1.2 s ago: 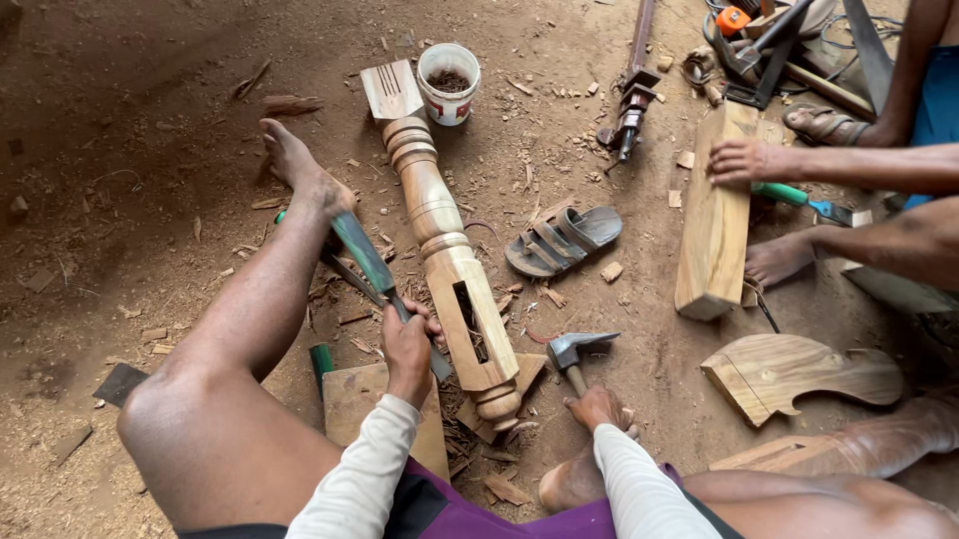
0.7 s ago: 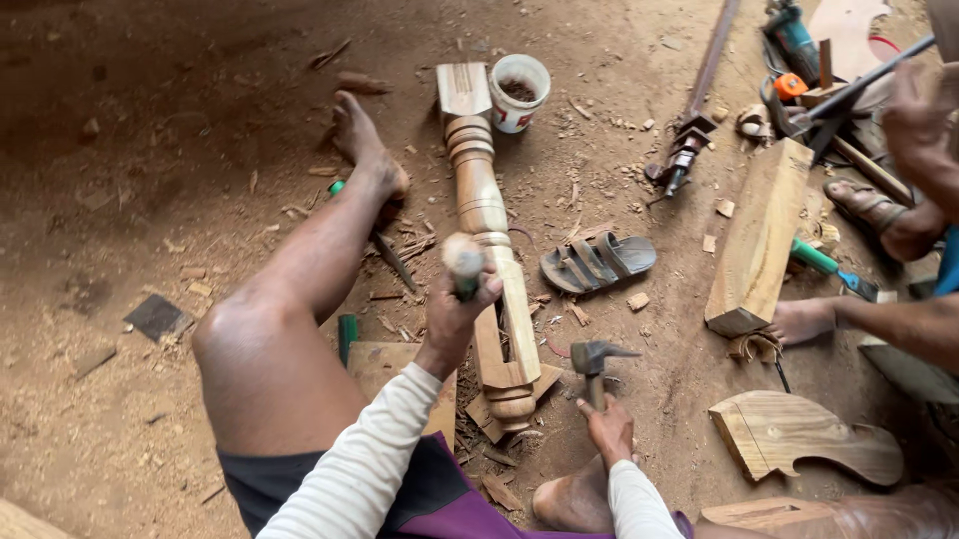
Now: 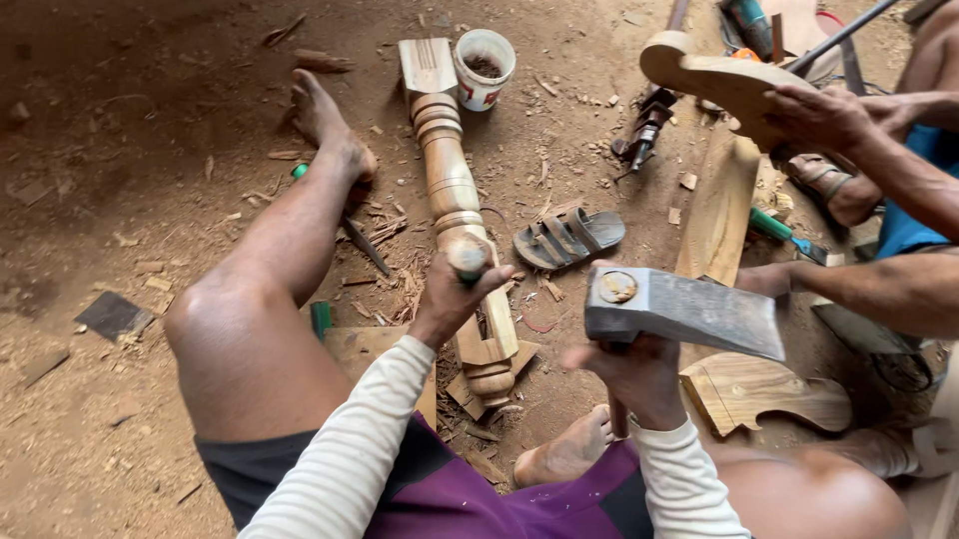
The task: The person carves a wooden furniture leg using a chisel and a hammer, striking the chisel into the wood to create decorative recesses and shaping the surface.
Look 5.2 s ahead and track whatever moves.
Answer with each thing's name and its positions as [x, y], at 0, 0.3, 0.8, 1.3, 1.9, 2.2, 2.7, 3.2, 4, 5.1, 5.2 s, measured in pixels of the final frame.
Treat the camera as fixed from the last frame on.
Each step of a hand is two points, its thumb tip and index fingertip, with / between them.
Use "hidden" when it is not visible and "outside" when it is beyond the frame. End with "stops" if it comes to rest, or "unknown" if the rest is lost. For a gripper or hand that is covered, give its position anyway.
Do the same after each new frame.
green-handled chisel: [469, 271] [486, 275] [493, 283] [495, 297] [495, 297] [497, 296] [490, 288] [488, 309] [500, 261] [482, 248] [487, 247]
adze-style steel hammer with wooden handle: [652, 322] [670, 321] [555, 274] [534, 295] [622, 314] [632, 315] [591, 320] [535, 318] [611, 288] [552, 258] [571, 256]
left hand: [508, 269]/[489, 274] [525, 280]/[509, 274] [526, 290]/[527, 277] [503, 308]/[512, 273] [532, 306]/[518, 292] [531, 302]/[521, 287] [519, 296]/[516, 276] [514, 316]/[514, 284] [527, 276]/[522, 256] [512, 256]/[509, 236] [513, 261]/[504, 231]
right hand: [571, 351]/[600, 306] [597, 334]/[614, 299] [498, 296]/[503, 264] [512, 324]/[533, 299] [547, 320]/[551, 262] [537, 319]/[551, 251] [535, 332]/[537, 300] [509, 339]/[525, 307] [526, 309]/[533, 278] [491, 283]/[498, 256] [506, 276]/[514, 250]

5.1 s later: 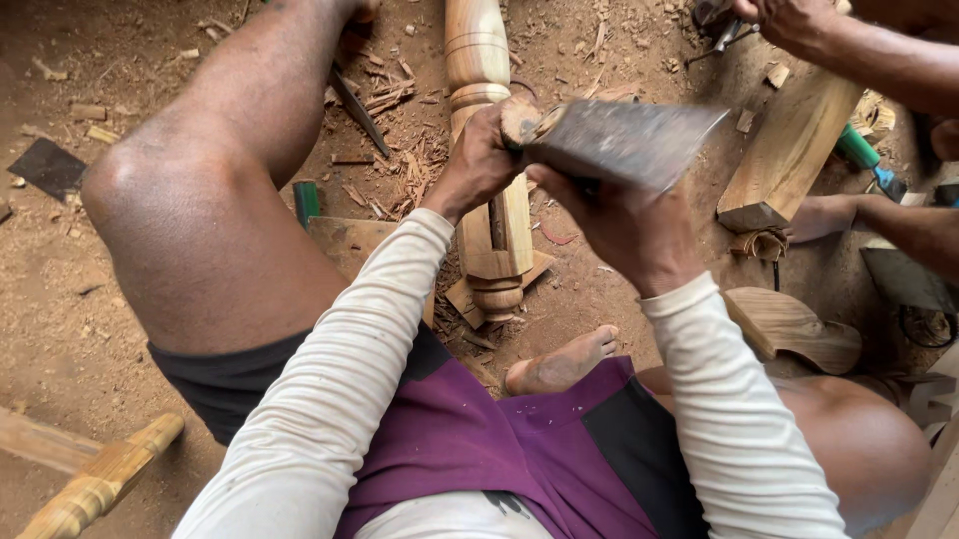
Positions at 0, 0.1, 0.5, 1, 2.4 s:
green-handled chisel: [515, 132] [521, 132] [517, 139] [506, 132] [495, 140]
adze-style steel hammer with wooden handle: [617, 153] [647, 153] [622, 154] [641, 175] [587, 174]
left hand: [550, 147]/[550, 121] [550, 153]/[544, 114] [552, 151]/[549, 136] [541, 146]/[537, 124] [520, 146]/[531, 127]
right hand: [535, 176]/[548, 142] [557, 168]/[572, 135] [539, 174]/[553, 141] [547, 192]/[550, 154] [533, 196]/[556, 153]

